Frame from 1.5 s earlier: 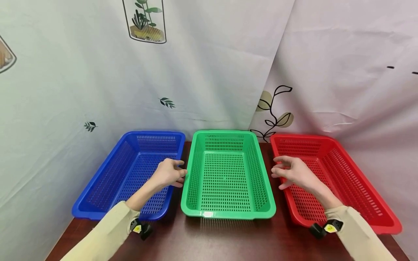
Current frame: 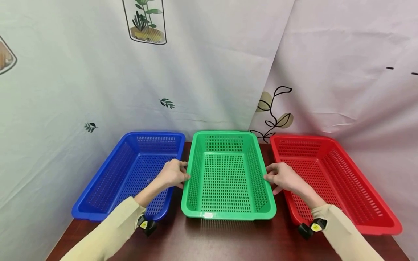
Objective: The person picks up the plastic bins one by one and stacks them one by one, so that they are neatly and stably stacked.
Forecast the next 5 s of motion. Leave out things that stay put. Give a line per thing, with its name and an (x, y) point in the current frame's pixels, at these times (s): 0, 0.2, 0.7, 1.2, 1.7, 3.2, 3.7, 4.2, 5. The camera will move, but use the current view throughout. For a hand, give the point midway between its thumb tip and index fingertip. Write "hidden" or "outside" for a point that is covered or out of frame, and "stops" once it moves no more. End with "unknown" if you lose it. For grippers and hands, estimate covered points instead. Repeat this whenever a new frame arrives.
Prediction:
green perforated plastic bin: (225, 176) (225, 176) (226, 176) (228, 174) (228, 173) (220, 165) (215, 162) (208, 161) (198, 159)
left hand: (185, 172) (185, 172) (186, 177) (186, 173) (184, 167) (174, 157) (167, 153) (159, 151) (149, 150)
right hand: (264, 175) (263, 176) (264, 175) (266, 174) (268, 172) (265, 165) (260, 161) (252, 160) (241, 157)

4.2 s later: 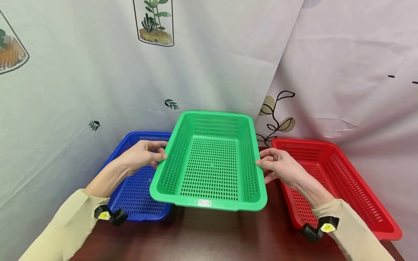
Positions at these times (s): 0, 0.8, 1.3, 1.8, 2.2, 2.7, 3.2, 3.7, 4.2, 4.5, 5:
green perforated plastic bin: (212, 161) (202, 159) (195, 157) (187, 157) (181, 157) (175, 158) (168, 158) (161, 158) (153, 158) (150, 158) (145, 158)
left hand: (164, 150) (154, 149) (146, 147) (139, 146) (132, 146) (125, 146) (115, 146) (108, 145) (100, 146) (95, 145) (90, 147)
right hand: (256, 162) (245, 158) (239, 155) (231, 155) (224, 156) (218, 156) (208, 157) (199, 158) (192, 158) (188, 158) (182, 159)

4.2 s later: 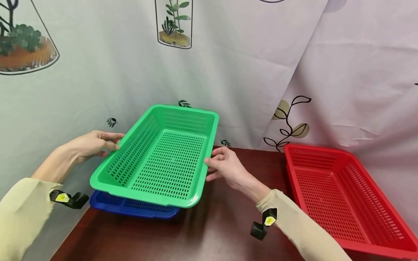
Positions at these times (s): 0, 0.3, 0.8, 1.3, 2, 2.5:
green perforated plastic bin: (166, 156) (163, 155) (158, 156) (155, 156) (153, 158) (152, 161)
left hand: (116, 142) (111, 140) (107, 141) (103, 141) (101, 145) (102, 148)
right hand: (204, 159) (200, 158) (194, 158) (190, 158) (187, 160) (185, 163)

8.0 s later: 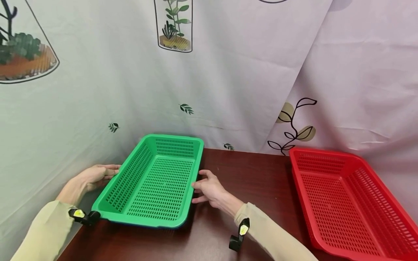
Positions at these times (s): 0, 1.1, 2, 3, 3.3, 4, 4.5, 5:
green perforated plastic bin: (157, 181) (174, 182) (193, 182) (215, 182) (219, 183) (226, 184) stops
blue perforated plastic bin: (138, 225) (162, 228) (186, 231) (212, 234) (217, 234) (225, 232) (226, 230) (230, 227)
left hand: (115, 171) (130, 171) (149, 172) (171, 172) (176, 173) (183, 172) (183, 172) (186, 159)
right hand: (191, 179) (209, 180) (231, 179) (253, 181) (257, 182) (263, 183) (264, 183) (278, 179)

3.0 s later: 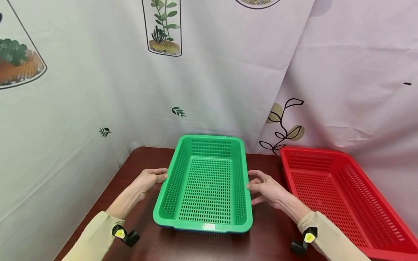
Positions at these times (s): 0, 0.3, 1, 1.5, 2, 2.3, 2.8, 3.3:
green perforated plastic bin: (207, 183) (211, 184) (218, 184) stops
blue perforated plastic bin: (202, 233) (207, 232) (215, 229) (215, 227) (216, 222) stops
left hand: (164, 175) (169, 175) (176, 175) (176, 174) (178, 161) (204, 166) (246, 172) (267, 177)
right hand: (245, 181) (249, 181) (255, 182) (255, 182) (269, 178) (291, 171) (327, 172) (343, 178)

